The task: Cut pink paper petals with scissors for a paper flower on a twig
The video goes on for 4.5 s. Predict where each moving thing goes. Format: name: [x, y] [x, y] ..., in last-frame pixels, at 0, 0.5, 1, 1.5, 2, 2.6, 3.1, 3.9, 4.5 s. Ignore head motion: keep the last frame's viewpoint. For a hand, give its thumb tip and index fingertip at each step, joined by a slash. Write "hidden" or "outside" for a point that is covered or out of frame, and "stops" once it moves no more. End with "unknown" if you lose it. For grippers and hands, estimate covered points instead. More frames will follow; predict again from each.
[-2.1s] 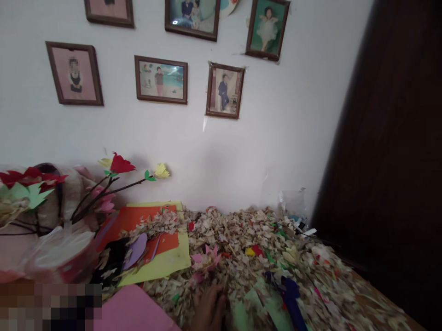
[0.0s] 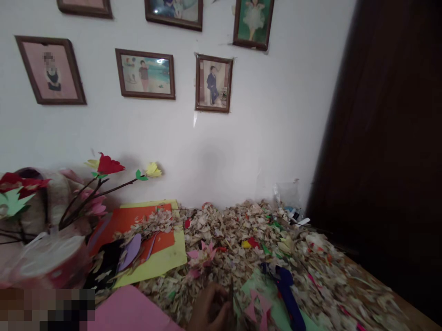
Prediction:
left hand: [225, 302]/[226, 302] [221, 302]/[223, 307] [225, 318]/[230, 320] [238, 322]/[230, 313] [236, 315]/[227, 313] [237, 314]/[227, 305] [236, 312]/[232, 309] [240, 322]/[231, 310] [238, 312]/[229, 298]

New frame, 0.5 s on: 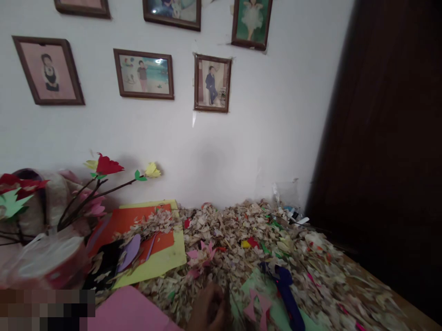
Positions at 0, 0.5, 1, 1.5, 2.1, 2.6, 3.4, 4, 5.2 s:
left hand: [220, 302]/[223, 307] [225, 317]/[230, 320] [238, 322]/[230, 313] [236, 314]/[227, 312] [236, 314]/[227, 305] [236, 311]/[232, 309] [239, 322]/[230, 310] [238, 312]/[228, 298] [236, 310]/[231, 302]

